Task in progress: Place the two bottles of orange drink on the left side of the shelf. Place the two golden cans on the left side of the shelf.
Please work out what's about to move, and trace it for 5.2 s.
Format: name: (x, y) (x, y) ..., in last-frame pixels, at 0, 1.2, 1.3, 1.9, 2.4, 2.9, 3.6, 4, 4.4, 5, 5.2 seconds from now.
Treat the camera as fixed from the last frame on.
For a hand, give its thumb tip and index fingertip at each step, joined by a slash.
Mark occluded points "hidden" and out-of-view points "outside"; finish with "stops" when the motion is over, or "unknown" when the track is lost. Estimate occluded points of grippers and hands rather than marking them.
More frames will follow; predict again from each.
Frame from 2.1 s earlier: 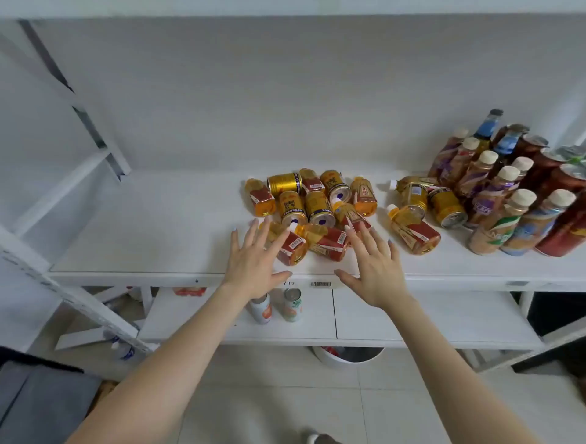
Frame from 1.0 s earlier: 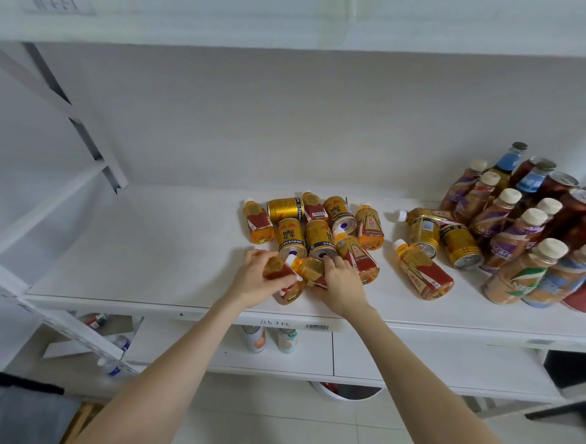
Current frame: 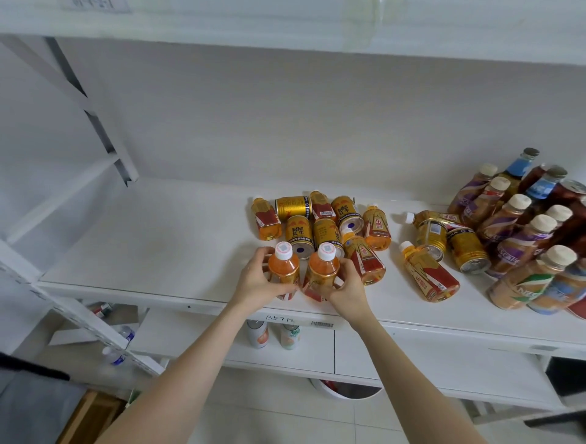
orange drink bottle: (284, 269) (197, 254) (184, 253) (127, 213) (139, 198) (148, 188) stops
orange drink bottle: (321, 271) (240, 255) (226, 254) (167, 219) (167, 199) (169, 188) stops
left hand: (298, 288)/(279, 254) (197, 269)/(199, 239) (183, 267)/(188, 237) (126, 223)/(133, 201) (137, 208)/(145, 188) (144, 198)/(152, 178) (155, 216)/(147, 179) (202, 237)/(196, 198) (269, 246)/(260, 210) (313, 226)/(296, 227) (315, 232)/(297, 226)
right hand: (311, 287)/(328, 262) (230, 268)/(250, 243) (218, 267)/(237, 241) (160, 229)/(177, 208) (158, 207)/(176, 192) (164, 198)/(178, 182) (180, 215)/(207, 186) (243, 252)/(278, 222) (309, 260)/(346, 230) (318, 236)/(340, 227) (317, 234)/(334, 233)

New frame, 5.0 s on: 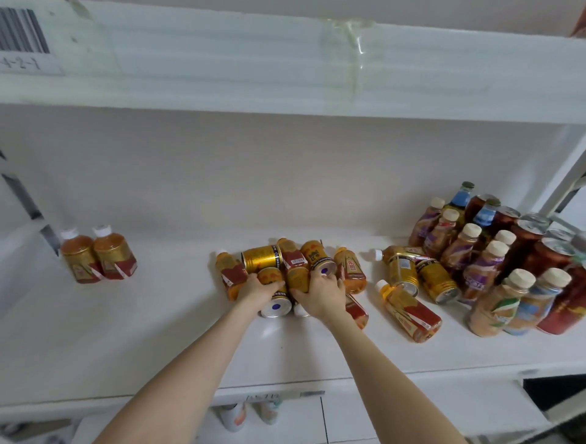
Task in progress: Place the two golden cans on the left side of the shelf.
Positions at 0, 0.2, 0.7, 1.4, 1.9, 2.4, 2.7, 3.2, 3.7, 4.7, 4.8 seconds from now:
golden can: (273, 292) (273, 291) (269, 295) (260, 331) (210, 318) (135, 295) (125, 286) (134, 270) (144, 257) stops
golden can: (300, 288) (301, 289) (301, 283) (296, 323) (256, 309) (181, 291) (163, 284) (165, 269) (175, 257) stops
left hand: (287, 278)/(268, 280) (290, 284)/(269, 279) (282, 307)/(264, 280) (272, 355)/(254, 313) (226, 339)/(202, 301) (142, 316)/(132, 276) (129, 305)/(122, 268) (143, 285)/(128, 255) (149, 269)/(127, 252) (191, 339)/(190, 280) (200, 341)/(201, 283)
right hand: (294, 288)/(315, 274) (291, 285)/(308, 281) (291, 290)/(311, 273) (281, 342)/(305, 309) (240, 328)/(265, 292) (166, 304)/(196, 273) (147, 295)/(176, 270) (151, 282)/(174, 259) (163, 266)/(187, 252) (231, 325)/(272, 286) (246, 335)/(288, 295)

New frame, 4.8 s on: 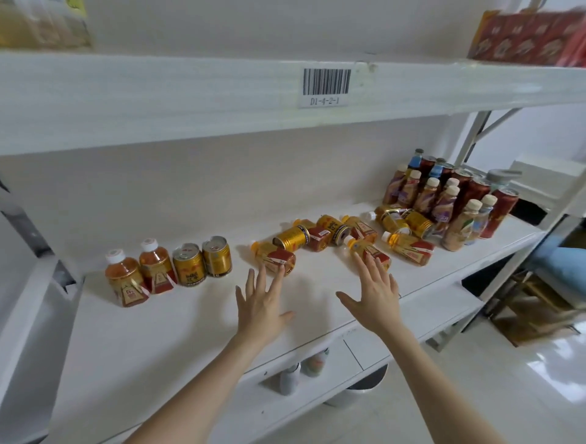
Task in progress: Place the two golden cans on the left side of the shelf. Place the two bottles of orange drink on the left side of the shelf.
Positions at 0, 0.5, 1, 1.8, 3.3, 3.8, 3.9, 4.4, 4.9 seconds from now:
orange drink bottle: (273, 257) (273, 257) (273, 257) (271, 250) (337, 291) (317, 302) (306, 305) (238, 319) (136, 334)
orange drink bottle: (369, 253) (369, 253) (369, 253) (364, 252) (375, 264) (358, 282) (349, 283) (281, 296) (190, 312)
left hand: (296, 308)/(279, 263) (347, 279)/(326, 247) (389, 251)/(361, 232) (295, 252)/(274, 245) (360, 300)/(327, 283) (333, 316)/(311, 292) (320, 322)/(300, 294) (252, 336)/(228, 305) (146, 353)/(131, 317)
right hand: (337, 288)/(358, 250) (392, 270)/(408, 239) (405, 246)/(409, 217) (360, 256)/(358, 231) (370, 274)/(375, 253) (356, 296)/(356, 266) (347, 297)/(348, 268) (277, 309)/(280, 275) (181, 325)/(192, 289)

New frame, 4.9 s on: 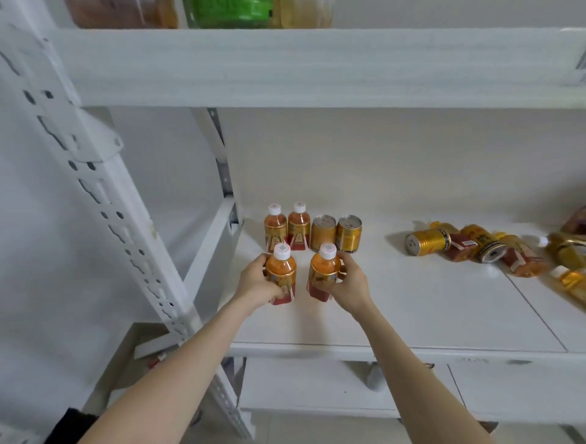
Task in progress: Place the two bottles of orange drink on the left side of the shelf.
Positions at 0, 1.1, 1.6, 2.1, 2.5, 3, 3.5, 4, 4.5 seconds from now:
orange drink bottle: (281, 274) (275, 243) stops
orange drink bottle: (323, 273) (299, 241) stops
orange drink bottle: (455, 242) (455, 242) (455, 242) (455, 242) (455, 242) (455, 242) (455, 242) (454, 234) (470, 254)
left hand: (285, 292)/(279, 260) (278, 258)/(269, 240) (284, 263)/(267, 232) (346, 286)/(335, 253) (423, 291)/(404, 257) (467, 278)/(451, 244) (482, 259)/(461, 235) (479, 247)/(465, 234) (503, 272)/(478, 271)
right hand: (315, 280)/(329, 254) (296, 253)/(302, 238) (310, 261)/(327, 235) (390, 283)/(409, 251) (463, 295)/(476, 260) (513, 283)/(532, 254) (532, 260)/(544, 238) (511, 260)/(512, 245) (524, 283)/(528, 263)

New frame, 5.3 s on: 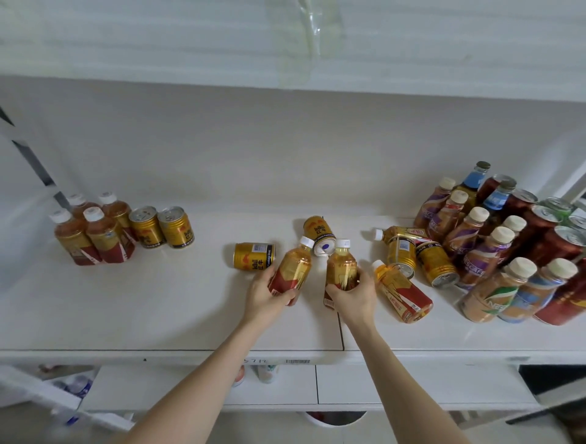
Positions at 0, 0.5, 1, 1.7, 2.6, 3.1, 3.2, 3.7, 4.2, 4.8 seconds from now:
orange drink bottle: (292, 270) (282, 288) (279, 295) (204, 306) (46, 286) (65, 268) (66, 265) (72, 259) (55, 256) (55, 260)
orange drink bottle: (341, 274) (336, 291) (328, 299) (248, 309) (84, 281) (87, 266) (90, 265) (96, 257) (91, 256) (91, 256)
left hand: (295, 293)/(283, 265) (300, 310)/(279, 279) (287, 317)/(278, 286) (203, 334)/(199, 293) (36, 305)/(42, 269) (51, 285)/(57, 255) (54, 282)/(57, 255) (60, 275)/(56, 253) (55, 278)/(45, 246) (97, 329)/(87, 276)
right hand: (327, 288)/(343, 275) (322, 307)/(341, 280) (317, 315)/(332, 286) (237, 329)/(252, 291) (67, 301)/(92, 263) (74, 282)/(98, 250) (77, 281)/(104, 252) (85, 272)/(112, 248) (87, 277)/(125, 252) (152, 327)/(190, 286)

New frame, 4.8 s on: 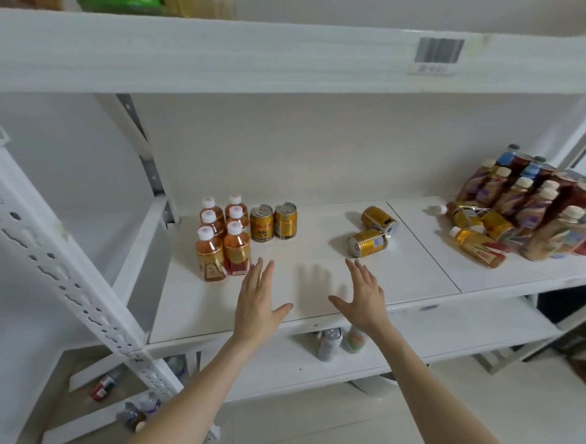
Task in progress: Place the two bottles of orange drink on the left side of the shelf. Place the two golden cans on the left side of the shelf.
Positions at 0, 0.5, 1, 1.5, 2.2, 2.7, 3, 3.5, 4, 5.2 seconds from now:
golden can: (368, 243) (368, 243) (368, 243) (368, 243) (368, 240) (388, 249) (392, 257) (391, 257) (371, 260) (278, 260)
golden can: (380, 221) (380, 221) (380, 221) (380, 221) (387, 218) (409, 236) (435, 250) (440, 254) (418, 256) (312, 255)
left hand: (291, 300)/(270, 259) (376, 310)/(353, 268) (386, 275)/(372, 236) (371, 256)/(358, 222) (369, 257)/(354, 232) (390, 261)/(381, 232) (399, 267)/(384, 234) (408, 267)/(383, 249) (385, 273)/(362, 252) (295, 270)/(273, 250)
right hand: (330, 293)/(350, 257) (413, 303)/(429, 261) (433, 267)/(450, 232) (413, 236)/(424, 208) (386, 227)/(393, 212) (408, 252)/(416, 234) (424, 264)/(438, 245) (430, 265)/(440, 244) (411, 270)/(419, 245) (303, 268)/(314, 243)

